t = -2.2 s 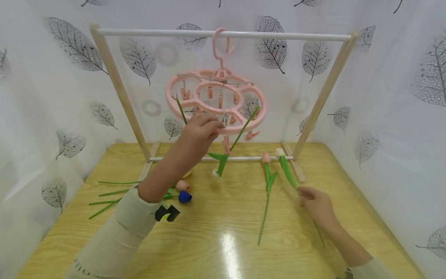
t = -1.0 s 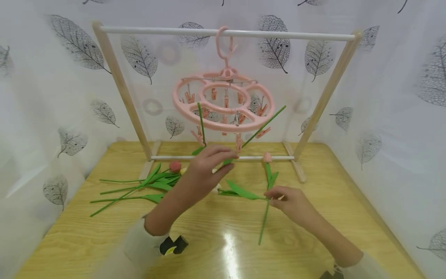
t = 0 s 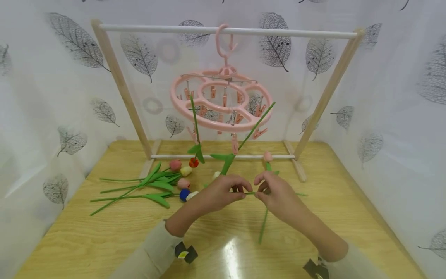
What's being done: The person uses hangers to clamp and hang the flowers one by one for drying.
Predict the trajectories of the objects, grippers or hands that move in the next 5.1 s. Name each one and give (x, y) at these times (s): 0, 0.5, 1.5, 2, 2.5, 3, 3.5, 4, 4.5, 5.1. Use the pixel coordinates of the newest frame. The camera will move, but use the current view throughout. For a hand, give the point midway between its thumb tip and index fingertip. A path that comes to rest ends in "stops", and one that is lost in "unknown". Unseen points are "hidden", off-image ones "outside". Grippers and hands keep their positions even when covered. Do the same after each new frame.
white tulip with green stem: (247, 193) (245, 183) (230, 163) (232, 164) (232, 164) (233, 164) (234, 165) (241, 167) (254, 162) (256, 161)
left hand: (249, 195) (248, 182) (232, 162) (233, 163) (234, 165) (235, 164) (236, 163) (235, 157) (242, 129) (240, 130)
right hand: (255, 191) (263, 175) (241, 169) (234, 170) (235, 170) (235, 170) (236, 169) (240, 169) (253, 159) (255, 159)

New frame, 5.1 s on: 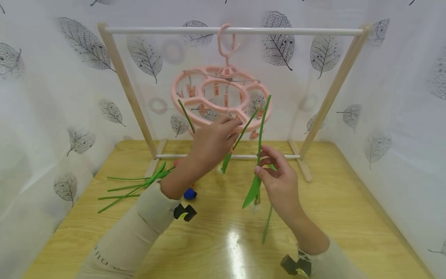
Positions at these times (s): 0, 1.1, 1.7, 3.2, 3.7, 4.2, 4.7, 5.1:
pink round clip hanger: (223, 95) (230, 96) (232, 95) (231, 96) stops
white tulip with green stem: (259, 160) (254, 161) (254, 159) (257, 158) (259, 157) (256, 157) (255, 157) (250, 157)
left hand: (242, 129) (221, 130) (208, 130) (208, 149) (230, 147) stops
right hand: (258, 158) (252, 159) (253, 158) (255, 156) (257, 155) (255, 155) (253, 155) (248, 155)

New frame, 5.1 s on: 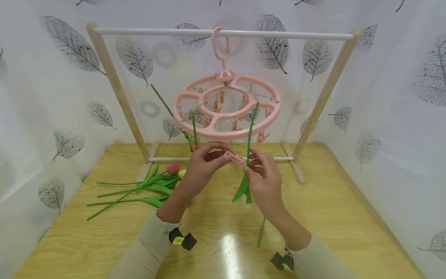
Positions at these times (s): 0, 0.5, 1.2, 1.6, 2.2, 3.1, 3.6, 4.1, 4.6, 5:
white tulip with green stem: (247, 161) (247, 162) (247, 162) (247, 162) (248, 163) (250, 163) (249, 162) (241, 161) (236, 160) (225, 165)
left hand: (229, 153) (230, 155) (231, 156) (231, 155) (232, 156) (231, 157) (231, 156) (229, 153) (226, 150) (218, 152)
right hand: (245, 159) (243, 161) (243, 159) (243, 160) (245, 159) (244, 159) (243, 159) (244, 159) (245, 159) (257, 161)

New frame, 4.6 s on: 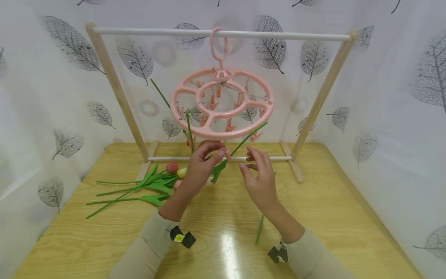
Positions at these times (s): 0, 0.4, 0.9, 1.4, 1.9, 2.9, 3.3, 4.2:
white tulip with green stem: (231, 156) (221, 157) stops
pale pink tulip with green stem: (262, 219) (262, 219) (262, 219) (265, 195) (265, 195) (268, 197) (271, 194) (268, 199)
left hand: (224, 149) (216, 150) (230, 137) (230, 137) (229, 136) (226, 136) stops
right hand: (243, 157) (255, 160) (270, 175) (264, 190) (264, 193) (269, 195) (272, 191) (269, 194)

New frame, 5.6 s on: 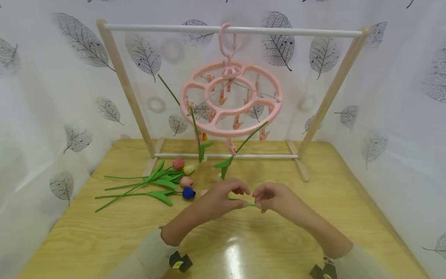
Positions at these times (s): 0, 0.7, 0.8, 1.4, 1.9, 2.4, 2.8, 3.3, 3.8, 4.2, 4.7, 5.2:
pale pink tulip with green stem: (247, 204) (245, 200) (245, 198) (237, 183) (229, 170) (228, 171) (229, 171) (231, 172) (232, 172) stops
left hand: (249, 200) (244, 201) (244, 200) (241, 181) (231, 169) (229, 166) (230, 166) (230, 166) stops
right hand: (254, 202) (249, 185) (251, 178) (270, 175) (247, 169) (227, 172) (227, 173) (230, 172) (230, 172) (231, 171) (232, 171) (235, 169)

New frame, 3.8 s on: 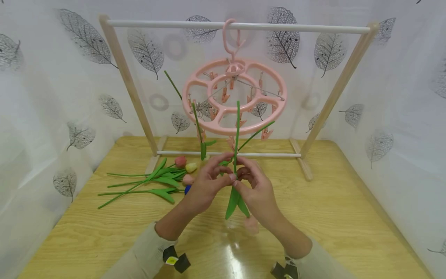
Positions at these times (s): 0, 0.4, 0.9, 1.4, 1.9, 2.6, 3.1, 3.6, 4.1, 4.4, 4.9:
pale pink tulip with green stem: (235, 171) (235, 171) (236, 172) (238, 172) (256, 163) (275, 155) (273, 156) (267, 155) (261, 158) stops
left hand: (233, 165) (234, 165) (234, 166) (236, 165) (231, 148) (259, 127) (252, 132) (231, 134) (210, 132) (206, 130) (207, 129)
right hand: (233, 171) (233, 170) (235, 170) (238, 168) (256, 156) (278, 146) (275, 147) (268, 148) (261, 151) stops

